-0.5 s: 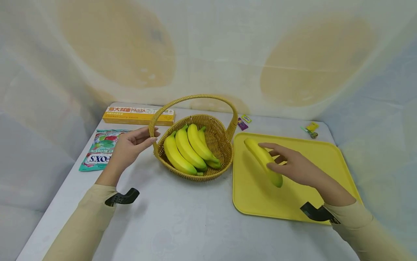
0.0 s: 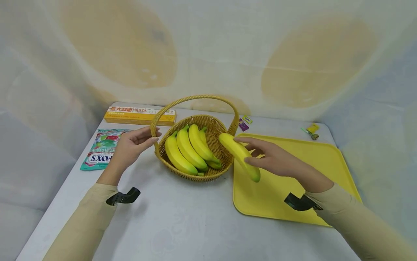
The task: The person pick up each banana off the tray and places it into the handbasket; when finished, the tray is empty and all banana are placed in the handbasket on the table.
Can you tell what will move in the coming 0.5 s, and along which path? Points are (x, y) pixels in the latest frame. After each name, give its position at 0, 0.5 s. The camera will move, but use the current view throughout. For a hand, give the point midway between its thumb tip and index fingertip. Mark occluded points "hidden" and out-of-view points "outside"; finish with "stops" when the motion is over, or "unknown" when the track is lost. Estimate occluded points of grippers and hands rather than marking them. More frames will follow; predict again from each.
yellow banana: (240, 156) (216, 141)
right hand: (240, 150) (214, 134)

